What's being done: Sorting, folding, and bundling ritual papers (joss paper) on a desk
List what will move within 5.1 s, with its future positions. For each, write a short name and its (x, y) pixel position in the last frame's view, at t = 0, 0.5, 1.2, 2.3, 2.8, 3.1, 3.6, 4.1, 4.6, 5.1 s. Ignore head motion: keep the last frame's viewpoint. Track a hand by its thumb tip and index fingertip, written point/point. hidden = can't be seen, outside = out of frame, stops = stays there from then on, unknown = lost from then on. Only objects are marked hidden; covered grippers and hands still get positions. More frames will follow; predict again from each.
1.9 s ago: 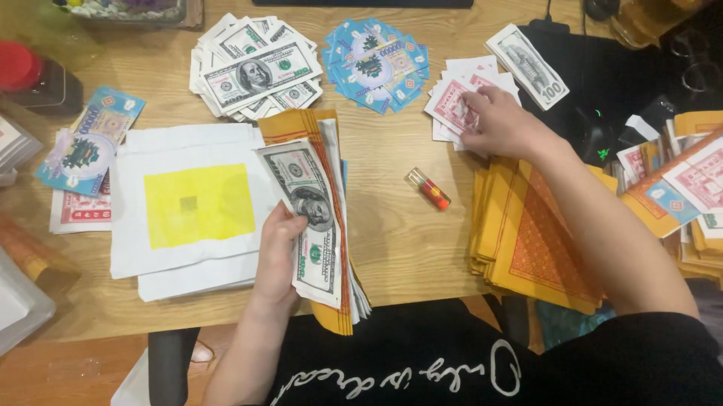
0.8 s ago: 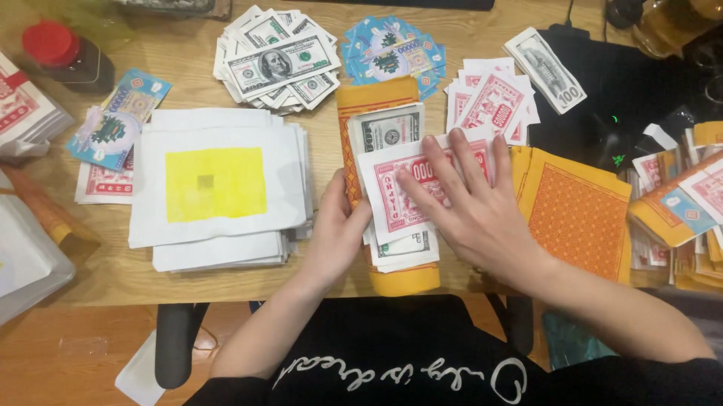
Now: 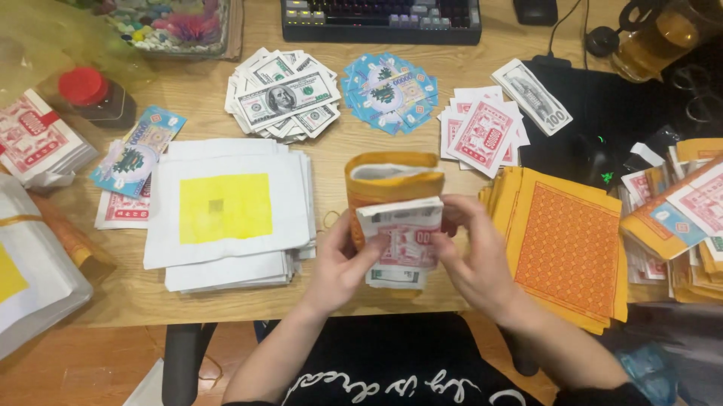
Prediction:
folded orange joss paper bundle with dollar note: (395, 220) (394, 220) (255, 208) (380, 256) (388, 287) (385, 257) (398, 219) (390, 184) (448, 217) (436, 173)
red and white joss banknote: (404, 244) (399, 248) (278, 224) (386, 269) (389, 300) (392, 273) (405, 240) (412, 226) (420, 212) (428, 197)
left hand: (385, 239)/(378, 203) (382, 242)/(380, 204) (250, 213)/(262, 195) (375, 244)/(387, 232) (384, 278)/(402, 264) (387, 264)/(397, 255) (398, 226)/(396, 203) (424, 223)/(421, 215) (319, 237)/(340, 196) (395, 214)/(382, 166)
right hand: (431, 243)/(429, 208) (401, 239)/(418, 214) (420, 187)/(414, 181) (407, 248)/(401, 228) (424, 295)/(410, 284) (457, 278)/(438, 285) (415, 228)/(421, 198) (422, 207)/(425, 196) (449, 244)/(458, 219) (443, 197)/(446, 190)

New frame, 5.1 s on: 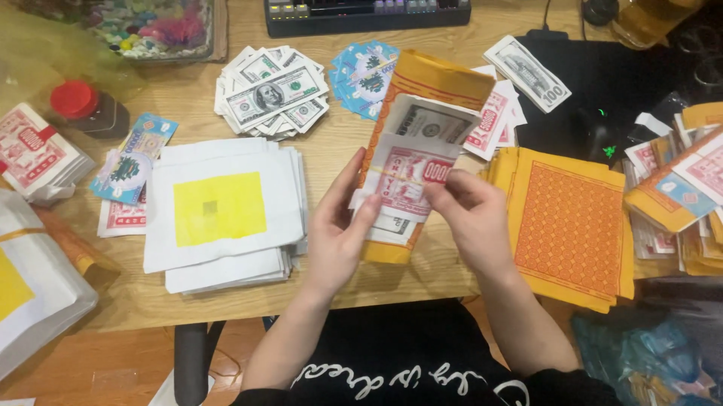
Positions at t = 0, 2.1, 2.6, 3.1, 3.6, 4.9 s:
white joss sheets with yellow square: (219, 209) (219, 209) (216, 212) (215, 202) (364, 216) (442, 212)
orange patterned joss sheets: (571, 229) (571, 229) (566, 233) (564, 224) (530, 198) (506, 127)
left hand: (380, 202)/(364, 154) (225, 205)/(228, 186) (190, 220)/(166, 201) (221, 241)/(234, 210) (312, 190)/(314, 180) (402, 179)/(392, 164)
right hand: (431, 182)/(433, 174) (714, 221)/(700, 221) (588, 228)/(616, 203) (606, 216)/(607, 199) (582, 192)/(609, 155) (501, 213)/(490, 178)

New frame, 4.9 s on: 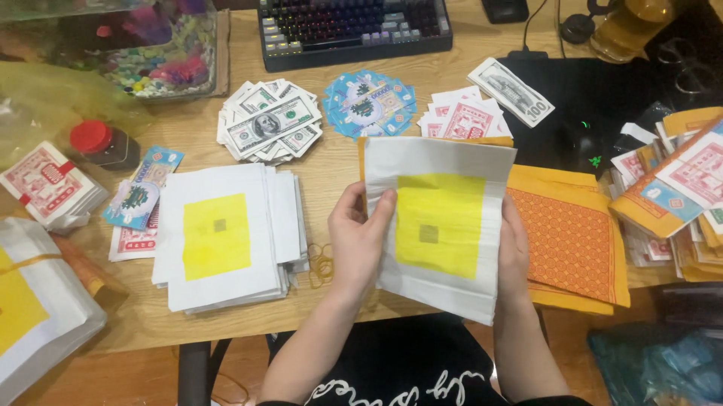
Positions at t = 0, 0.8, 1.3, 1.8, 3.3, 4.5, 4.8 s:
white joss sheets with yellow square: (437, 226) (443, 261) (466, 236) (442, 272) hidden hidden hidden
orange patterned joss sheets: (486, 142) (462, 216) (454, 173) (450, 241) (300, 215) (320, 225) (323, 236)
blue joss banknote: (371, 106) (371, 106) (371, 106) (371, 106) (363, 106) (350, 151) (323, 220)
left hand: (395, 195)/(384, 182) (411, 240)/(415, 209) (388, 230)/(391, 197) (345, 247)/(398, 218) (296, 218)/(301, 201) (314, 208)/(318, 198) (301, 219)/(317, 206)
right hand: (493, 224)/(480, 191) (517, 254)/(512, 232) (513, 216)/(501, 196) (501, 229)/(510, 229) (386, 113)/(380, 107) (370, 122)/(335, 101) (332, 223)/(306, 219)

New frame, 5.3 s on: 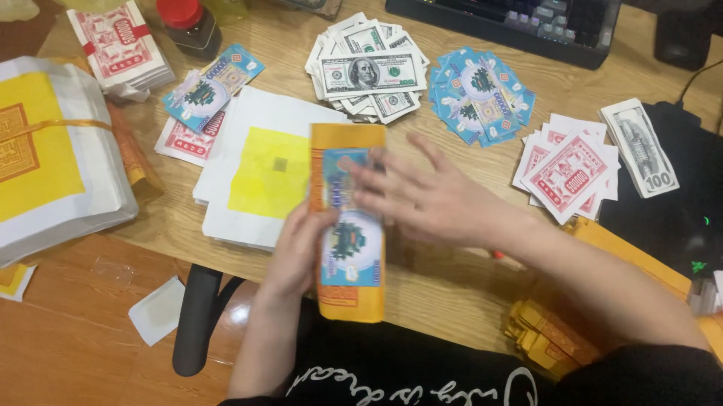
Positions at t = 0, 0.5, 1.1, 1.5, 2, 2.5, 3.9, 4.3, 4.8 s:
orange patterned joss sheets: (348, 223) (289, 216) (283, 218) (294, 194) (329, 212) (357, 216) (460, 247) (424, 223) (436, 230)
blue joss banknote: (352, 218) (282, 203) (276, 206) (281, 198) (332, 217) (363, 221) (486, 253) (436, 225) (455, 243)
imitation hundred-dollar note: (367, 72) (363, 75) (362, 67) (342, 165) hidden hidden hidden hidden hidden
red and white joss banknote: (568, 175) (568, 175) (568, 175) (568, 175) (568, 175) (565, 178) (501, 253) (449, 215) (442, 239)
left hand: (340, 213)/(353, 191) (274, 204)/(289, 183) (268, 199)/(284, 175) (281, 196)/(283, 169) (325, 218)/(325, 180) (348, 220)/(348, 186) (450, 225)/(454, 211) (411, 212)/(405, 184) (426, 237)/(415, 185)
right hand: (384, 208)/(352, 196) (392, 102)/(369, 58) (382, 90)/(367, 57) (363, 169)/(347, 144) (387, 223)/(364, 212) (577, 190)/(548, 155) (489, 240)/(491, 210) (457, 270)/(458, 261) (459, 236)/(473, 214)

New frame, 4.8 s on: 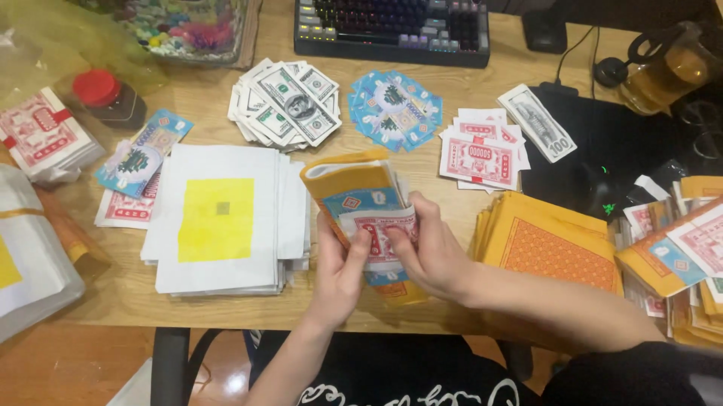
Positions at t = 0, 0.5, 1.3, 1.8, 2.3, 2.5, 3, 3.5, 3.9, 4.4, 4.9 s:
orange patterned joss sheets: (367, 226) (247, 236) (242, 239) (307, 252) (344, 270) (325, 248) (348, 218) (337, 179) (359, 183) (416, 159) (409, 157)
blue joss banknote: (367, 226) (241, 244) (235, 244) (307, 257) (341, 270) (323, 251) (355, 229) (373, 209) (389, 191) (412, 166) (409, 160)
red and white joss banknote: (381, 235) (258, 244) (246, 244) (319, 264) (352, 281) (334, 254) (362, 236) (371, 200) (378, 169) (412, 177) (410, 170)
yellow rubber band: hidden hidden (338, 241) (346, 236) hidden hidden hidden hidden (375, 227) (409, 172) (407, 168)
left hand: (360, 234)/(342, 192) (241, 242)/(242, 219) (217, 242)/(221, 214) (300, 250)/(303, 232) (336, 255)/(346, 245) (316, 241)/(326, 229) (349, 228)/(334, 190) (400, 218)/(374, 206) (369, 240)/(376, 275) (367, 194)/(346, 134) (376, 190)/(338, 122)
right hand: (386, 225)/(394, 203) (336, 247)/(330, 220) (347, 244)/(342, 238) (358, 232)/(352, 234) (374, 240)/(379, 257) (406, 219)/(366, 211) (367, 229)/(361, 202) (377, 204)/(385, 196) (388, 182)/(382, 176) (421, 160)/(425, 136) (408, 168)/(428, 185)

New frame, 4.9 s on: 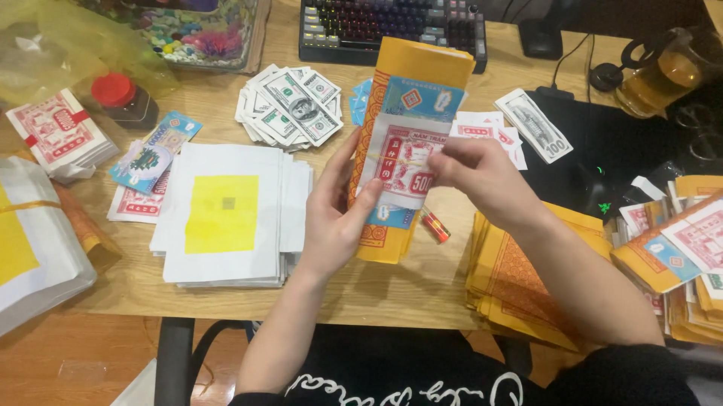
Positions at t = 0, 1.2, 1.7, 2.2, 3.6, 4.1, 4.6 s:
orange patterned joss sheets: (407, 152) (536, 183) outside hidden hidden hidden hidden
blue joss banknote: (407, 155) (531, 189) hidden hidden hidden hidden hidden
red and white joss banknote: (407, 164) (527, 201) hidden hidden hidden hidden hidden
white joss sheets with yellow square: (221, 213) (221, 213) (221, 213) (221, 213) (213, 185) (356, 223) (420, 226)
orange patterned joss sheets: (537, 271) (537, 271) (537, 271) (537, 271) hidden (488, 207) (497, 237)
left hand: (376, 183)/(340, 119) (444, 253)/(450, 225) (342, 254)/(354, 245) (199, 220)/(205, 212) (185, 196)/(166, 167) (330, 232)/(328, 180) (391, 208)/(387, 192)
right hand: (405, 162)/(425, 179) (556, 230)/(514, 179) outside outside unknown

